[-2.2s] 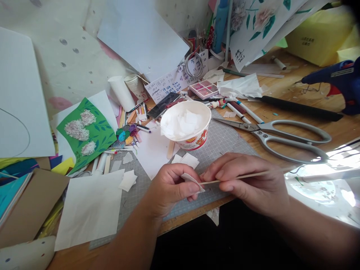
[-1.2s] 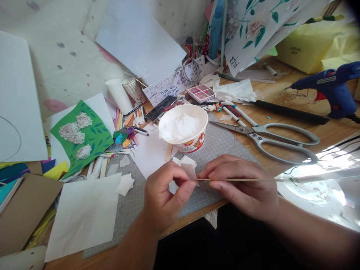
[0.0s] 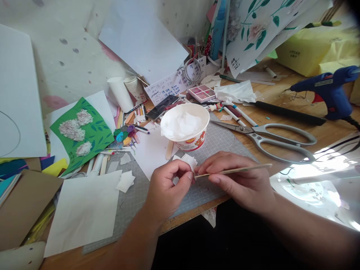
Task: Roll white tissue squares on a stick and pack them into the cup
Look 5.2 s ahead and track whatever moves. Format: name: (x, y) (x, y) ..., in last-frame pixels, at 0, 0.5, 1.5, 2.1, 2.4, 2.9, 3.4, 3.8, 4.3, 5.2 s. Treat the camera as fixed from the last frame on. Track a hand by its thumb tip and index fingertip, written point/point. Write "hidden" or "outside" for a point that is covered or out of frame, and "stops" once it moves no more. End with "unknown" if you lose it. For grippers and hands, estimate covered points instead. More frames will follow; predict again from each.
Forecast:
wooden craft stick: (234, 170) (234, 176) (233, 183) (233, 153) (235, 165) (234, 170) (254, 100) (248, 125) (171, 79) (126, 12)
white tissue square: (193, 171) (193, 168) (193, 171) (194, 163) (192, 166) (194, 164) (190, 163) (184, 161) (157, 101) (133, 81)
left hand: (190, 172)/(192, 179) (189, 172)/(192, 178) (189, 173)/(191, 179) (184, 167)/(183, 174) (200, 173)/(195, 177) (194, 170)/(195, 176) (189, 164)/(189, 175) (182, 160)/(184, 172) (152, 100)/(153, 117) (134, 73)/(150, 97)
right hand: (208, 179)/(206, 178) (208, 179)/(201, 180) (207, 181)/(199, 180) (217, 156)/(218, 156) (208, 168)/(206, 170) (208, 169)/(205, 170) (224, 109)/(227, 109) (214, 127)/(212, 124) (166, 98)/(169, 102) (96, 37)/(131, 80)

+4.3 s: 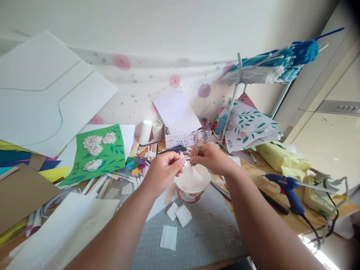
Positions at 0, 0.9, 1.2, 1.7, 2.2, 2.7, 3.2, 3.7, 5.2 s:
wooden craft stick: (196, 150) (195, 134) (193, 131) (199, 139) (191, 136) (194, 132) stops
white tissue square: (186, 160) (183, 151) (182, 151) (180, 154) (180, 151) (184, 153) stops
left hand: (186, 160)/(182, 170) (183, 146)/(183, 156) (183, 146)/(182, 156) (180, 147)/(178, 159) (181, 145)/(181, 155) (183, 152)/(182, 155) stops
right hand: (190, 159)/(191, 161) (185, 141)/(183, 151) (183, 140)/(183, 147) (193, 148)/(196, 154) (180, 147)/(182, 153) (183, 142)/(185, 148) (183, 141)/(185, 148) (183, 142)/(183, 150) (183, 144)/(185, 150)

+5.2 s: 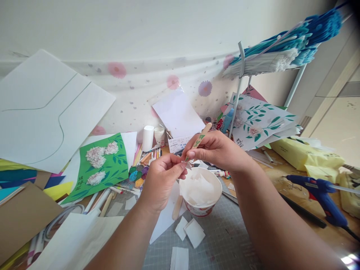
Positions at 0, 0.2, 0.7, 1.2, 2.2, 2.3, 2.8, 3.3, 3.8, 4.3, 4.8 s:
wooden craft stick: (199, 140) (199, 140) (199, 136) (201, 136) (200, 137) (200, 137) (197, 142) (197, 142) (198, 141) (213, 139) (204, 150)
white tissue square: (187, 164) (187, 164) (187, 163) (186, 164) (185, 164) (185, 167) (187, 163) (187, 163) (185, 161) (185, 175) (186, 173)
left hand: (188, 163)/(184, 165) (187, 163)/(183, 166) (185, 163)/(183, 166) (186, 159)/(182, 165) (186, 160)/(182, 165) (184, 160)/(180, 165) (186, 158)/(184, 163) (185, 161)/(183, 165) (183, 164)/(181, 166) (181, 174)/(181, 176) (188, 170)/(188, 175)
right hand: (185, 155)/(188, 161) (185, 155)/(188, 161) (185, 149)/(188, 155) (187, 150)/(188, 155) (186, 150)/(189, 157) (186, 150)/(189, 157) (182, 156)/(185, 161) (183, 156)/(186, 161) (187, 153)/(190, 160) (210, 151)/(214, 157) (200, 154)/(200, 151)

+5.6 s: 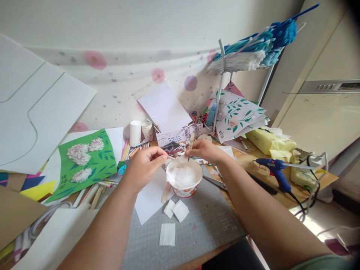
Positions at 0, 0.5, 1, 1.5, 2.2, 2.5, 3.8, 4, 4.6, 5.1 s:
wooden craft stick: (191, 146) (226, 186) (213, 207) (212, 209) (213, 211) (213, 211) (214, 204) (217, 200) (216, 207) (213, 209)
white tissue square: (181, 211) (183, 214) (182, 211) (183, 205) (183, 205) (184, 206) (183, 206) (188, 205) (186, 210) (186, 208)
left hand: (167, 158)/(168, 162) (179, 213)/(180, 214) (185, 213)/(181, 214) (185, 203)/(179, 211) (186, 208)/(183, 222) (186, 209)/(182, 222) (172, 208)/(172, 214) (161, 190)/(161, 195) (173, 204)/(174, 208) (186, 215)/(184, 220)
right hand: (184, 151)/(185, 152) (213, 186)/(207, 184) (201, 207)/(197, 203) (202, 213)/(198, 208) (200, 212)/(194, 207) (200, 211)/(195, 208) (202, 205)/(199, 202) (206, 199)/(204, 199) (202, 210)/(198, 207) (201, 213)/(199, 209)

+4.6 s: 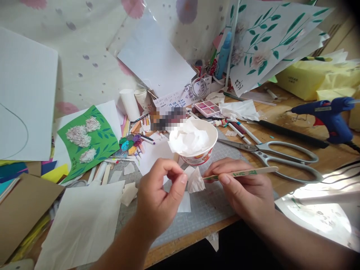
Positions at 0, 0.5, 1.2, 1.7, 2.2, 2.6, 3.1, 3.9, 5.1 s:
wooden craft stick: (241, 173) (237, 175) (237, 175) (239, 189) (245, 160) (244, 165) (239, 171) (237, 172) (239, 177)
white tissue square: (195, 180) (195, 178) (195, 177) (193, 175) (201, 170) (199, 174) stops
left hand: (178, 174)/(180, 179) (197, 184)/(194, 190) (196, 183)/(193, 188) (194, 180)/(192, 187) (167, 164)/(165, 170) (172, 157)/(177, 150) (198, 183)/(196, 188) (186, 176)/(187, 182) (192, 180)/(196, 187)
right hand: (218, 177)/(213, 175) (217, 181)/(214, 178) (216, 181)/(213, 178) (212, 188)/(203, 186) (228, 161)/(226, 162) (223, 167)/(220, 165) (220, 176)/(217, 173) (213, 172)/(206, 172) (217, 183)/(216, 176)

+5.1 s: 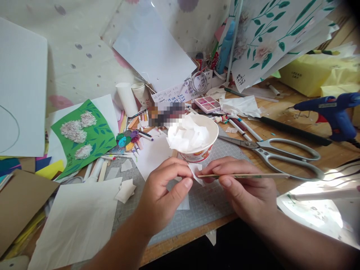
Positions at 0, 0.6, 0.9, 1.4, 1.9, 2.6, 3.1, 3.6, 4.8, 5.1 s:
white tissue square: (196, 173) (196, 175) (196, 176) (196, 176) (197, 177) (197, 179) (197, 180) (196, 181) (196, 185) (196, 185)
right hand: (217, 181)/(217, 174) (216, 181)/(215, 177) (217, 181)/(214, 177) (216, 182)/(212, 177) (217, 181)/(213, 175) (218, 182)/(214, 177) (218, 182)/(214, 177) (217, 184)/(212, 181) (214, 186)/(208, 185) (213, 186)/(207, 186)

